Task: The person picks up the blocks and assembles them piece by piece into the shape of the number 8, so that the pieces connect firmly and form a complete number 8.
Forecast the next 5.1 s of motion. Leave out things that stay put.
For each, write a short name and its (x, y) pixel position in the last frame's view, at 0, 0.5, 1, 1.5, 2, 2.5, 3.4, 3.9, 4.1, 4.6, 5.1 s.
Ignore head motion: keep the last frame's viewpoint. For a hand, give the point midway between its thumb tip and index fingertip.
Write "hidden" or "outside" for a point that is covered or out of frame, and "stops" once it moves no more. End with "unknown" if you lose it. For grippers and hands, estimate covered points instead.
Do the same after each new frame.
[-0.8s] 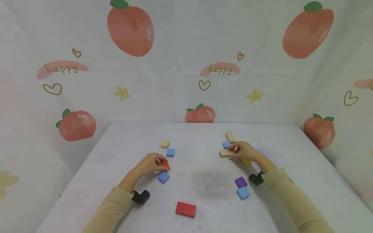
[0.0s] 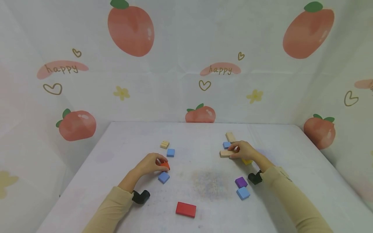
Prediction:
long plain wooden block: (227, 154) (226, 153) (222, 153) (218, 154) (212, 155) (208, 159) (203, 161) stops
right hand: (228, 154) (227, 153) (223, 154) (219, 155) (213, 158) (208, 161) (203, 164) stops

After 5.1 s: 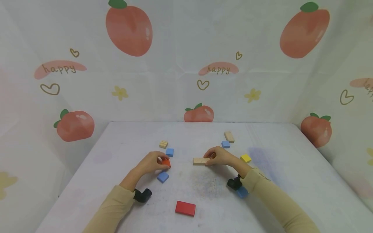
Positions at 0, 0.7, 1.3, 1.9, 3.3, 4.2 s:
orange-red square block: (166, 164) (176, 159) (184, 157) (187, 155) stops
left hand: (166, 165) (176, 160) (185, 158) (189, 157) stops

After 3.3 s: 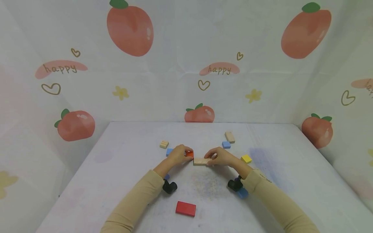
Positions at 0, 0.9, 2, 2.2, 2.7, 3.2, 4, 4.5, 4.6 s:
blue square block: (167, 177) (167, 177) (167, 177) (167, 177) (167, 177) (164, 177) (173, 171) (180, 169) (182, 168)
left hand: (191, 156) (191, 156) (167, 165) (165, 169) (162, 178) (160, 178) (170, 173) (178, 170) (179, 170)

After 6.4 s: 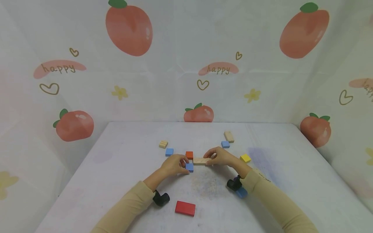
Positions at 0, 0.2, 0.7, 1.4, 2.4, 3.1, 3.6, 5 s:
yellow square block: (245, 159) (245, 159) (245, 159) (245, 159) (245, 159) (245, 159) (245, 159) (237, 155)
right hand: (204, 162) (204, 162) (204, 162) (206, 160) (235, 153) (242, 158) (242, 160) (235, 157)

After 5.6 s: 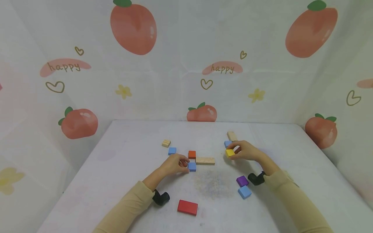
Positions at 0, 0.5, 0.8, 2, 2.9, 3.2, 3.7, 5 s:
yellow square block: (230, 153) (225, 153) (222, 154) (218, 154) stops
right hand: (227, 155) (222, 156) (219, 156) (215, 157) (215, 158) (215, 158) (215, 158) (230, 161)

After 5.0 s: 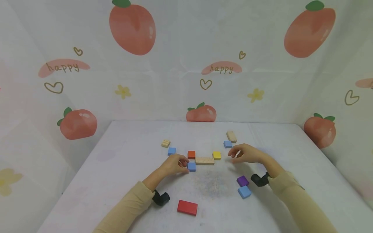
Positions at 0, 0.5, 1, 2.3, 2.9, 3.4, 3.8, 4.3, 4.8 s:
purple square block: (242, 181) (242, 181) (242, 181) (238, 176) (230, 167) (224, 166) (223, 166) (221, 167) (219, 167)
right hand: (230, 161) (240, 173) (242, 180) (240, 178) (232, 169) (226, 168) (224, 168) (223, 169) (221, 169)

